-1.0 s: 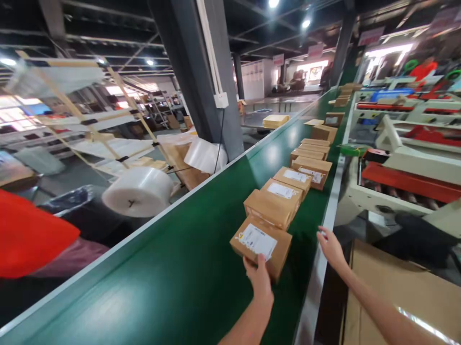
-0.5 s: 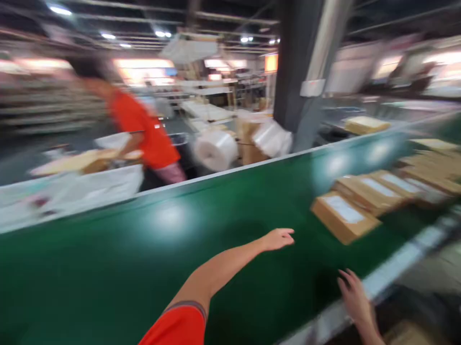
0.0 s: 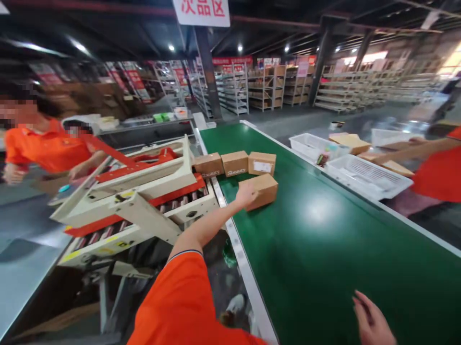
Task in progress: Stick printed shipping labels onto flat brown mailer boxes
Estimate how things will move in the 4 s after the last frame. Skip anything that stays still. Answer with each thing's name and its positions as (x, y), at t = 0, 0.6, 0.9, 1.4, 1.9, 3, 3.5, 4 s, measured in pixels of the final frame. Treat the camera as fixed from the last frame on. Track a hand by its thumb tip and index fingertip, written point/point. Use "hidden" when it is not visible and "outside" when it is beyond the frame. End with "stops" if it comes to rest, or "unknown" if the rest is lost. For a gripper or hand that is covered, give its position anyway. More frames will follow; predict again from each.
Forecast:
taped brown mailer box: (259, 191) (266, 191) (266, 191) (271, 190) (272, 192) hidden hidden hidden
taped brown mailer box: (262, 164) (258, 158) (259, 160) (255, 177) (255, 177) hidden outside hidden
taped brown mailer box: (235, 163) (235, 163) (235, 163) (235, 167) (248, 169) hidden outside hidden
taped brown mailer box: (208, 165) (208, 165) (208, 165) (208, 165) (208, 165) hidden outside hidden
left hand: (259, 194)/(257, 183) (263, 169)/(265, 157) (268, 168)/(269, 157) (230, 171)/(239, 158) (240, 163)/(242, 153) unknown
right hand: (356, 304)/(354, 296) (254, 196)/(259, 187) (255, 199)/(258, 189) (257, 200)/(260, 190) (261, 203)/(264, 192) (287, 254)/(301, 250) unknown

